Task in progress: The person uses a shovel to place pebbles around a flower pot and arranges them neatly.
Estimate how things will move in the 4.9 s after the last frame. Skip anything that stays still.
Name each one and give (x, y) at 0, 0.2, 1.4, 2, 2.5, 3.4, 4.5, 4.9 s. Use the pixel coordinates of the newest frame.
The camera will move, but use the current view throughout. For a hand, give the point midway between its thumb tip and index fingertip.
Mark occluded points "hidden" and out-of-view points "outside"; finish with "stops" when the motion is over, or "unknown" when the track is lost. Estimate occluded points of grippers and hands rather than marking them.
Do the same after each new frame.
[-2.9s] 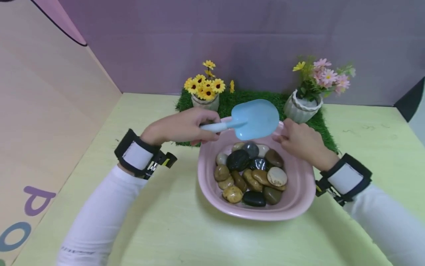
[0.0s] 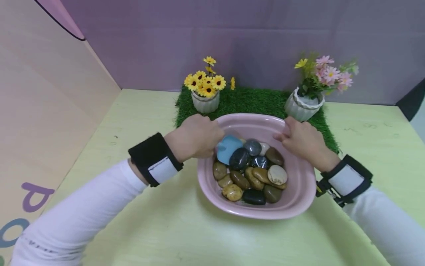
light blue plastic shovel: (227, 149) (227, 149) (230, 152) (234, 151) (236, 148) (232, 151) (250, 154) (250, 151)
rounded black pebble: (239, 158) (239, 158) (241, 159) (241, 156) (243, 154) (242, 157) (263, 157) (262, 156)
flat gray pebble: (252, 147) (252, 147) (255, 145) (261, 145) (263, 145) hidden hidden hidden
left hand: (214, 145) (212, 147) (213, 150) (221, 150) (225, 149) (220, 148) (233, 154) (233, 153)

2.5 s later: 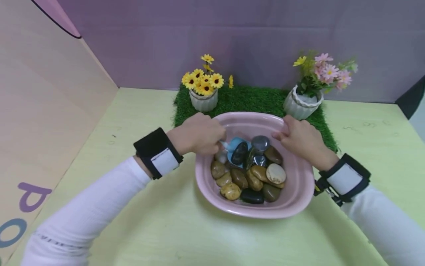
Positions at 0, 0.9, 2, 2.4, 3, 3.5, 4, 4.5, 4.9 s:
light blue plastic shovel: (233, 147) (229, 149) (248, 153) (247, 149) (248, 168) (251, 174) (248, 175) (255, 174) (256, 173)
rounded black pebble: (240, 153) (239, 155) (260, 156) (260, 154) (261, 172) (266, 176) (264, 178) (269, 178) (268, 173)
long tan pebble: (262, 174) (262, 174) (268, 181) (268, 179) (271, 192) (276, 194) (276, 195) (276, 191) (279, 195)
flat cream-white pebble: (276, 174) (276, 174) (278, 176) (277, 175) (279, 182) (283, 181) stops
flat gray pebble: (260, 143) hidden hidden hidden (243, 154) stops
left hand: (222, 148) (218, 147) (230, 153) (230, 152) (234, 167) (235, 175) (232, 174) (238, 173) (239, 172)

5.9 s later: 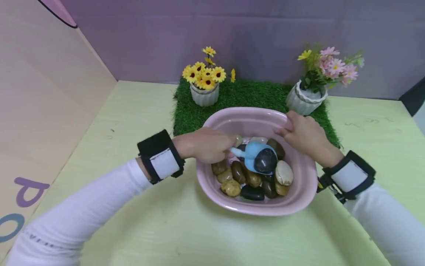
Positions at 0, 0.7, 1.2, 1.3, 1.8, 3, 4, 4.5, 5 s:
light blue plastic shovel: (251, 155) (257, 167) (257, 161) (259, 162) (261, 170) (264, 170) stops
rounded black pebble: (266, 160) (271, 168) (271, 164) (273, 163) (276, 171) (280, 171) (284, 163) (283, 164) (280, 165)
long tan pebble: (281, 188) (284, 187) (292, 183) (294, 182) (298, 184) (307, 182) (312, 173) (309, 173) (302, 171)
flat cream-white pebble: (284, 173) (289, 169) (291, 161) (293, 160) (251, 145) stops
left hand: (233, 155) (242, 168) (240, 162) (241, 164) (243, 171) (247, 174) stops

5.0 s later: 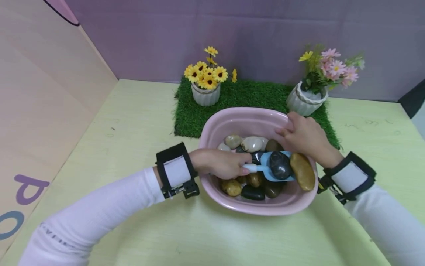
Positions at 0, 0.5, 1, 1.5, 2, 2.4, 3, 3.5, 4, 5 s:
light blue plastic shovel: (266, 167) (266, 167) (265, 166) (266, 166) (265, 162) (265, 154) (261, 140) (250, 126) (235, 113) (208, 106)
rounded black pebble: (280, 165) (280, 165) (279, 165) (280, 166) (280, 161) (281, 153) (277, 138) (264, 123) (249, 110) (220, 102)
long tan pebble: (302, 171) (301, 169) (299, 167) (299, 168) (301, 164) (302, 154) (300, 138) (286, 122) (267, 106) (236, 97)
left hand: (250, 174) (250, 172) (250, 169) (249, 169) (248, 165) (246, 159) (241, 146) (233, 132) (219, 119) (196, 113)

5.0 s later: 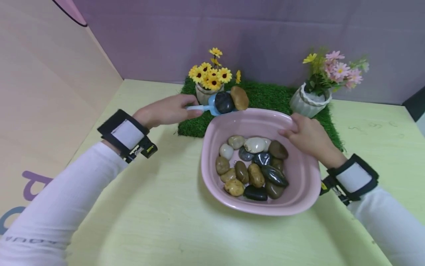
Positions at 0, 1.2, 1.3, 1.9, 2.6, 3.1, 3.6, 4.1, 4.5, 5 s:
light blue plastic shovel: (212, 106) (192, 106) (191, 106) (187, 115) (183, 120) (182, 115) (182, 114) (177, 119) (174, 119) (186, 108)
rounded black pebble: (224, 103) (203, 102) (201, 103) (196, 112) (192, 117) (192, 114) (194, 114) (194, 117) stops
long tan pebble: (240, 98) (219, 98) (217, 100) (211, 109) (207, 114) stops
left hand: (201, 113) (183, 111) (182, 112) (177, 118) (175, 123) (173, 115) (172, 118) (160, 120) (156, 118) (159, 111)

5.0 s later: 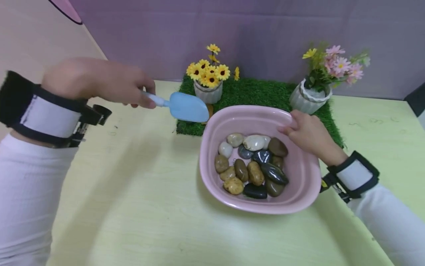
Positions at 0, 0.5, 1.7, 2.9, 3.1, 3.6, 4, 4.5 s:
light blue plastic shovel: (184, 106) (220, 136) (230, 148) (238, 147) (240, 146) (241, 142) (242, 140) (241, 139)
flat cream-white pebble: (254, 143) (254, 143) (254, 143) (257, 142) (258, 141) (259, 142) (260, 140) (263, 139)
flat gray pebble: (245, 151) (245, 151) (245, 151) (248, 149) (249, 149) (250, 147) (252, 146) (250, 138)
left hand: (156, 109) (186, 139) (217, 145) (219, 157) (221, 157) (224, 148) (225, 145) (229, 143)

